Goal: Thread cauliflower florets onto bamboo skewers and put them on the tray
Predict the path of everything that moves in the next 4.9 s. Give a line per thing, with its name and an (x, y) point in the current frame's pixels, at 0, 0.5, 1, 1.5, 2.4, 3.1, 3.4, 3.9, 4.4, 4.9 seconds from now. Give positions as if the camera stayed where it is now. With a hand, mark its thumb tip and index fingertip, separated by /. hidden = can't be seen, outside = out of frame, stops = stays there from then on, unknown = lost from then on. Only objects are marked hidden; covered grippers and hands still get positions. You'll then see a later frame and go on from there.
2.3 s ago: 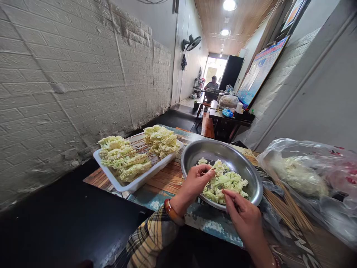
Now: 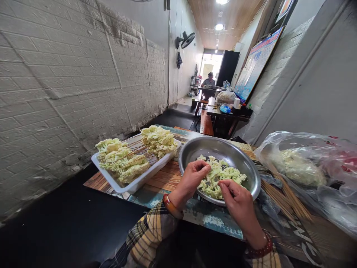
bamboo skewer with cauliflower: (215, 176) (215, 173) (219, 174) (222, 172) (226, 173) (222, 174) stops
left hand: (213, 167)/(211, 172) (214, 161)/(214, 169) (218, 164)/(215, 173) (213, 157)/(215, 160) (204, 175)/(206, 178) (216, 167)/(211, 160) (214, 168)/(212, 162) (213, 169)/(215, 164) (213, 169)/(215, 165) (213, 171)/(217, 170)
right hand: (221, 183)/(217, 187) (222, 188)/(216, 187) (226, 185)/(220, 190) (229, 181)/(225, 188) (237, 181)/(231, 185) (231, 183)/(226, 189) (230, 183)/(225, 189) stops

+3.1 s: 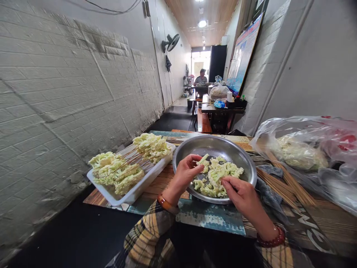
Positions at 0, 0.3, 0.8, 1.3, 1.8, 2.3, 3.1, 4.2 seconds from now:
bamboo skewer with cauliflower: (215, 173) (214, 173) (214, 174) (214, 173) (213, 174) (214, 173) (214, 175) (225, 169)
green-stemmed cauliflower floret: (203, 162) (204, 162) (204, 166) (204, 166) (205, 168) (206, 167) (210, 165) hidden
left hand: (207, 167)/(203, 161) (206, 168)/(204, 162) (205, 169)/(206, 164) (204, 169)/(205, 165) (205, 171)/(208, 170) (206, 169)/(206, 158) (211, 165)/(209, 170) (193, 175)/(194, 176)
right hand: (223, 181)/(220, 188) (222, 181)/(220, 188) (223, 181)/(220, 188) (222, 181)/(219, 189) (220, 181)/(218, 188) (222, 179)/(221, 189) (222, 185)/(216, 186) (235, 179)/(229, 182)

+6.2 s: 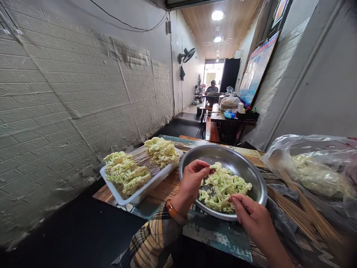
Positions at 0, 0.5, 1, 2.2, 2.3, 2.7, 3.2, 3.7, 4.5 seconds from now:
bamboo skewer with cauliflower: (222, 185) (222, 184) (220, 185) (219, 185) (219, 186) (220, 186) (223, 184) (210, 186) (215, 189)
left hand: (213, 168)/(210, 167) (213, 171)/(210, 170) (212, 172)/(211, 170) (210, 174)/(209, 174) (210, 174)/(209, 175) (211, 176)/(210, 178) (201, 163)/(204, 166) (205, 173)/(202, 169) (208, 177)/(205, 179)
right hand: (233, 199)/(228, 206) (233, 199)/(228, 204) (232, 200)/(227, 204) (231, 201)/(226, 204) (231, 202)/(226, 205) (230, 202)/(225, 205) (233, 196)/(228, 204) (219, 200)/(215, 203) (223, 214)/(216, 207)

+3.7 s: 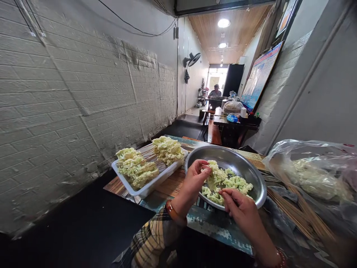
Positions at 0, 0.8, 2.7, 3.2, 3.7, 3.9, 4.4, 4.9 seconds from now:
bamboo skewer with cauliflower: (216, 181) (220, 183) (207, 166) (136, 142) (174, 159) (177, 156) (143, 142) (132, 154)
left hand: (212, 168)/(209, 165) (215, 171)/(212, 174) (183, 187)/(186, 193) (119, 165)/(121, 167) (162, 184)/(165, 190) (166, 184)/(171, 191) (144, 198)/(154, 193) (108, 193)/(118, 193)
right hand: (224, 193)/(220, 197) (228, 205)/(221, 200) (192, 204)/(188, 202) unknown

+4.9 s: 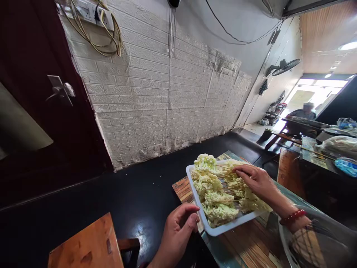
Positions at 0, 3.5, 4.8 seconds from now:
left hand: (198, 213)/(200, 212) outside outside

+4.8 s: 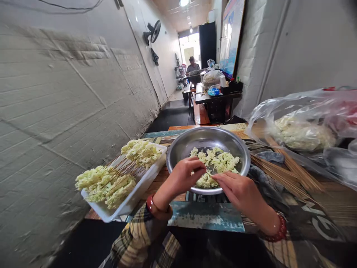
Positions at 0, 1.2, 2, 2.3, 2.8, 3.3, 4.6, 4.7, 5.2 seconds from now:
bare bamboo skewer: (212, 176) (221, 159) (212, 160) (216, 161) (212, 163) (217, 163) (212, 164) (210, 164) (221, 159)
large pale cauliflower floret: hidden (194, 150) (194, 156) (202, 158) (201, 164) (205, 166) (203, 165) (202, 167) (197, 161)
left hand: (207, 171)/(208, 177) (193, 150)/(193, 148) (198, 162)/(189, 157) (207, 167)/(200, 159) (203, 170)/(200, 159) (205, 175)/(200, 164) (208, 169)/(199, 164) (208, 170)/(201, 164) (202, 162)/(195, 158)
right hand: (219, 182)/(211, 180) (222, 162)/(219, 164) (211, 162)/(209, 163) (204, 165)/(204, 162) (203, 170)/(202, 170) (206, 170)/(206, 172) (209, 168)/(208, 169) (210, 168)/(207, 172) (216, 161)/(214, 169)

